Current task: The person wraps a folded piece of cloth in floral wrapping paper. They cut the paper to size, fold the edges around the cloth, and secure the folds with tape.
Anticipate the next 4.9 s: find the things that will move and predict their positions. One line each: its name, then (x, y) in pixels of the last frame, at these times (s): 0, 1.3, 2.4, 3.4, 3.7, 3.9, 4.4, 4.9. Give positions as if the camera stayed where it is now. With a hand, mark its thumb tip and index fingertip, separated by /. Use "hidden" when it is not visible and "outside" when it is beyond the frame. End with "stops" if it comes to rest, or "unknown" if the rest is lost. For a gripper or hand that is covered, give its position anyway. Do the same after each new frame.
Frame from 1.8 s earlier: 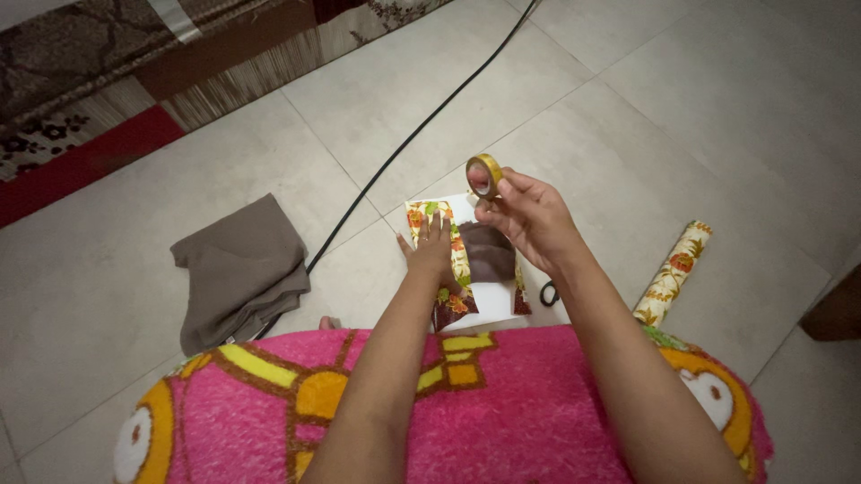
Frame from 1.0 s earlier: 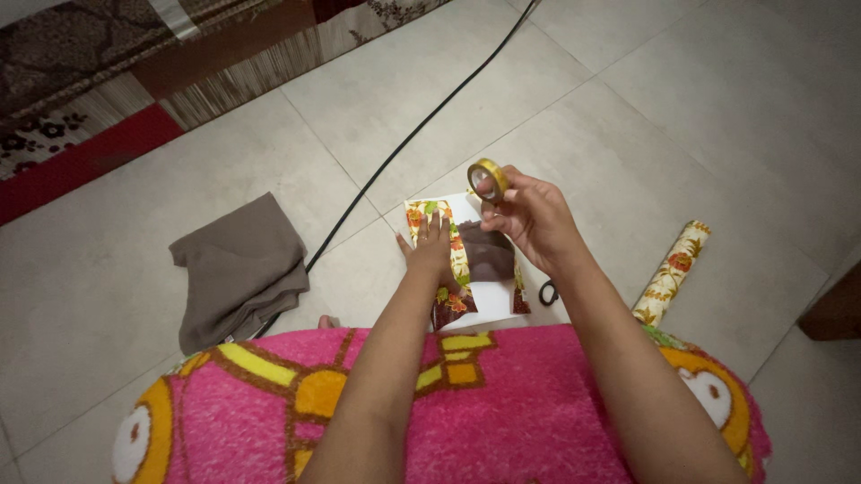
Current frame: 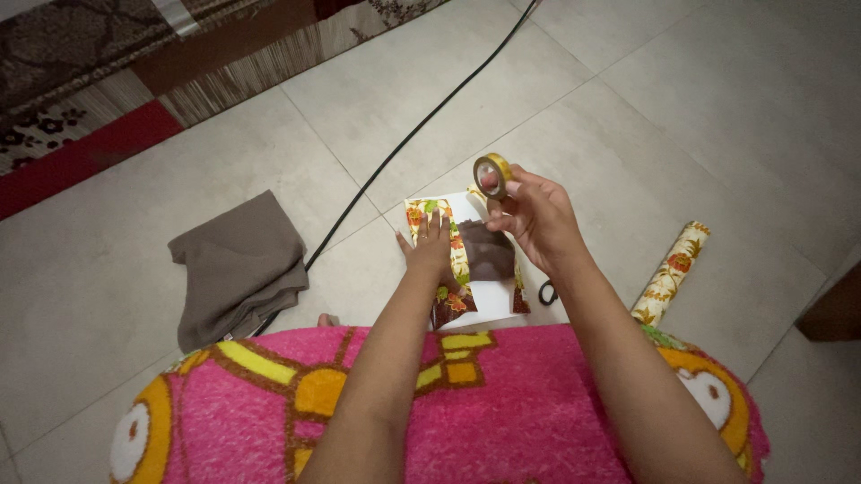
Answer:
roll of yellowish clear tape: (492, 176) (494, 177) (496, 177) (467, 250) stops
right hand: (511, 185)/(488, 175) (518, 184)/(490, 178) (509, 179)/(489, 177) (472, 247)/(462, 251) (469, 248)/(460, 253) (470, 249)/(461, 254) (471, 249)/(464, 254) (474, 244)/(475, 230)

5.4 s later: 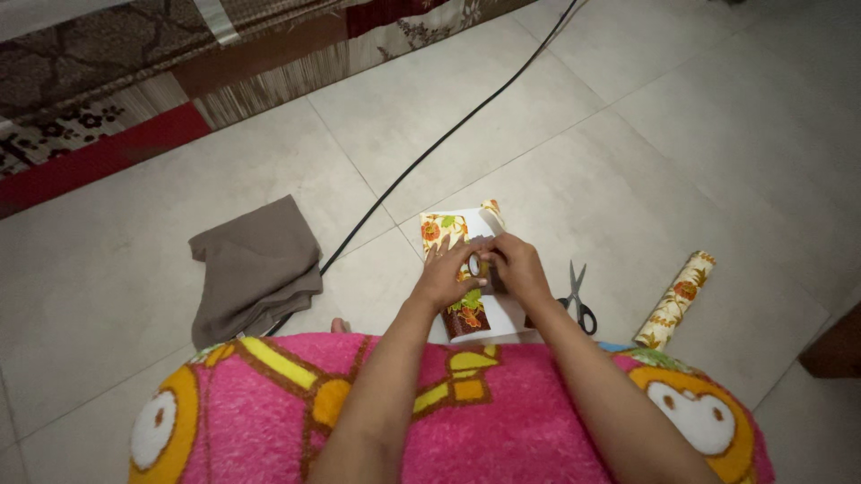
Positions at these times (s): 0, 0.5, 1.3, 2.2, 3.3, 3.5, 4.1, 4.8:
roll of yellowish clear tape: (479, 265) (478, 265) (477, 262) (478, 262) (496, 261) (497, 260) (457, 217) (459, 223)
left hand: (486, 285)/(481, 242) (485, 284)/(481, 242) (485, 282)/(479, 242) (486, 285)/(480, 239) (479, 284)/(466, 237) (480, 288)/(465, 242) (482, 294)/(465, 233) (485, 295)/(464, 232)
right hand: (485, 253)/(487, 248) (492, 254)/(492, 250) (489, 258)/(487, 251) (478, 268)/(491, 258) (507, 251)/(511, 253) (512, 249)/(512, 249) (475, 212)/(470, 215) (479, 225)/(475, 229)

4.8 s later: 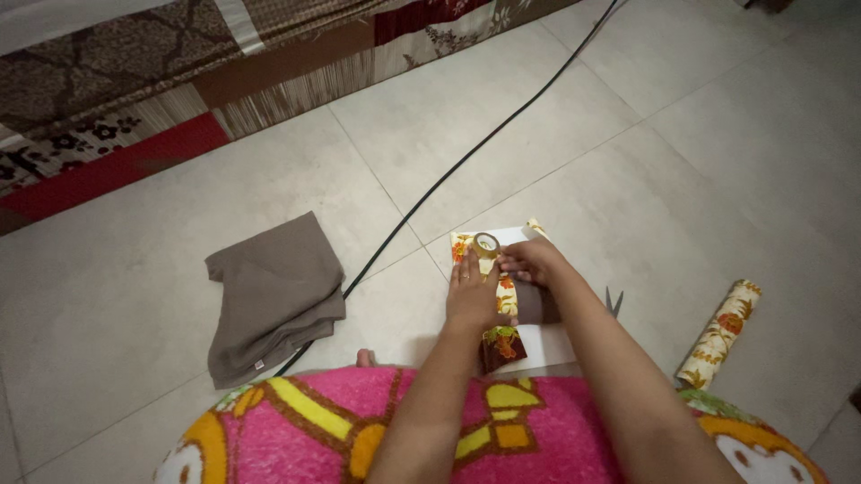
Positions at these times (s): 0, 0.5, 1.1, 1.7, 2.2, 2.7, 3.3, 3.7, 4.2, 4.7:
roll of yellowish clear tape: (486, 245) (490, 249) (503, 237) (488, 250) (493, 247) (498, 251) (499, 256) stops
right hand: (507, 248)/(502, 252) (504, 250)/(506, 255) (519, 226)/(522, 232) (505, 249)/(506, 249) (510, 249)/(509, 250) (507, 251)/(514, 255) (506, 251)/(511, 259) (506, 252)/(515, 265) (504, 255)/(526, 247) (506, 257)/(522, 250)

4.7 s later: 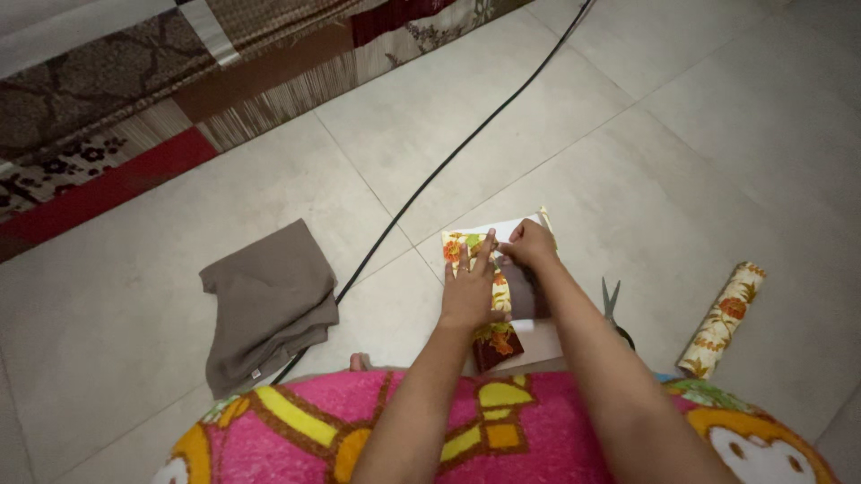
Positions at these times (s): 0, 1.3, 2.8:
right hand: (503, 249)/(519, 241) (495, 252)/(518, 246) (609, 337)/(616, 336)

